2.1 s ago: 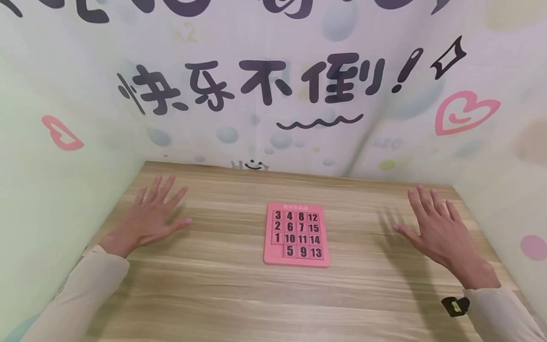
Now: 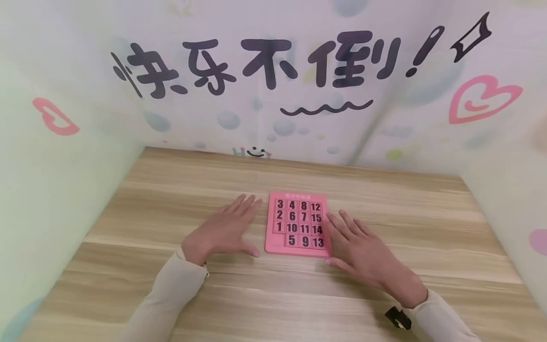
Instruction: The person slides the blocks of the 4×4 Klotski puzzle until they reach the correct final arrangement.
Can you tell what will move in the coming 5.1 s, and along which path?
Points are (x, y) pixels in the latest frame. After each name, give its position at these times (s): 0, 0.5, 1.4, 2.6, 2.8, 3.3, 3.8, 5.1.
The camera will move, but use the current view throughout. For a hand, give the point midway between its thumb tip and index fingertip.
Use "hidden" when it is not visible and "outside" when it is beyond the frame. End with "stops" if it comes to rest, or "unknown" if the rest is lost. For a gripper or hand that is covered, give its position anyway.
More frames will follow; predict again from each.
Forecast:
pink tile number 5: (291, 240) (291, 240) (292, 241) (280, 240) stops
left hand: (260, 225) (269, 227) stops
right hand: (325, 241) (301, 251) (289, 256) (276, 258) (275, 258) (287, 255) (302, 260) (292, 263)

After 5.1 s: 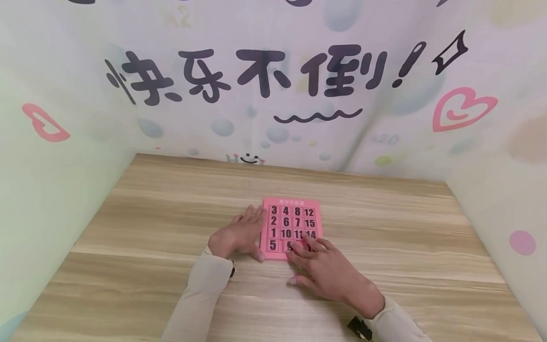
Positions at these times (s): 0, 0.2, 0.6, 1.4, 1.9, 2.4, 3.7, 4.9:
pink tile number 13: (311, 248) hidden hidden hidden (311, 247) (310, 248) (299, 248) (298, 246)
right hand: (287, 267) (285, 267) (284, 267) (294, 262) (308, 262) (307, 263) (295, 263) (307, 252)

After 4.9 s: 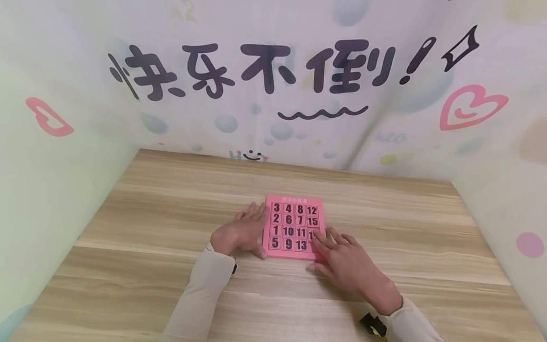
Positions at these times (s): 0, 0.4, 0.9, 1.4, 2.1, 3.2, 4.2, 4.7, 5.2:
pink tile number 15: (313, 221) (313, 221) (313, 221) (313, 221) (313, 221) (312, 223) (312, 232) stops
right hand: (310, 251) (310, 254) (310, 256) (310, 256) (313, 232) (306, 233) (307, 240) (307, 243) (303, 236)

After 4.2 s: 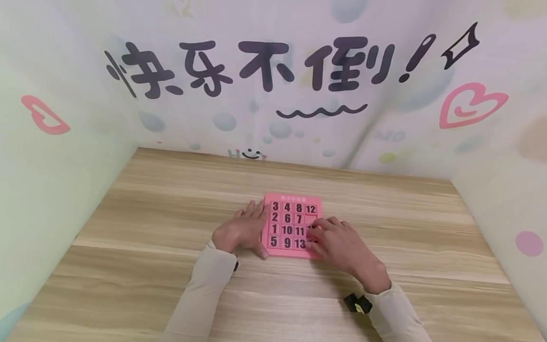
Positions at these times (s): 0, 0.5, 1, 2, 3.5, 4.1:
pink tile number 7: (299, 219) (299, 219) (299, 219) (304, 219) (311, 220) (311, 220)
right hand: (306, 239) (305, 242) (302, 235) (298, 230) (296, 245) (294, 241)

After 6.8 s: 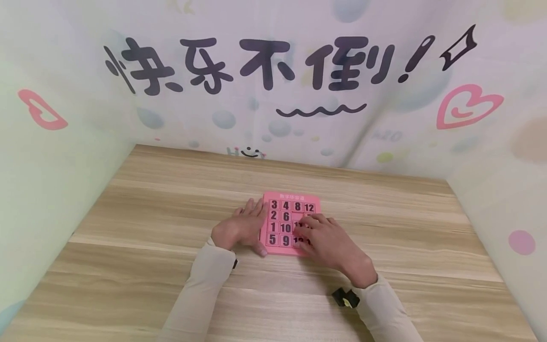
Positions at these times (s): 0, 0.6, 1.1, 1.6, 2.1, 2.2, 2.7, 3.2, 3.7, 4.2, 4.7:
pink tile number 7: (310, 218) (310, 218) (310, 217) (308, 217) (301, 216) stops
pink tile number 12: (309, 207) (309, 207) (309, 207) (309, 207) (309, 207) (309, 207) (309, 207) (309, 208) (310, 210) (310, 217) (310, 219)
right hand: (294, 238) (295, 240) (304, 228) (301, 229) (297, 228) (296, 228) (291, 231) (302, 218) (304, 221) (304, 227) (306, 232)

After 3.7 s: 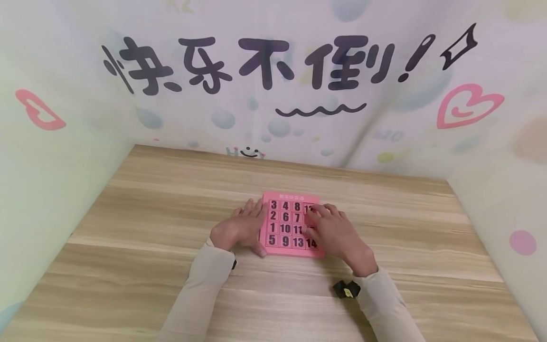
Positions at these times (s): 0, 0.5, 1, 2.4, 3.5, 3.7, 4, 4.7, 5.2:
pink tile number 8: (297, 206) (297, 206) (297, 206) (298, 207) (307, 208) (308, 208) (308, 208) (308, 208) hidden
right hand: (303, 221) (304, 227) (305, 232) (289, 218) (297, 218) (299, 218) (299, 219) (296, 218) (281, 218)

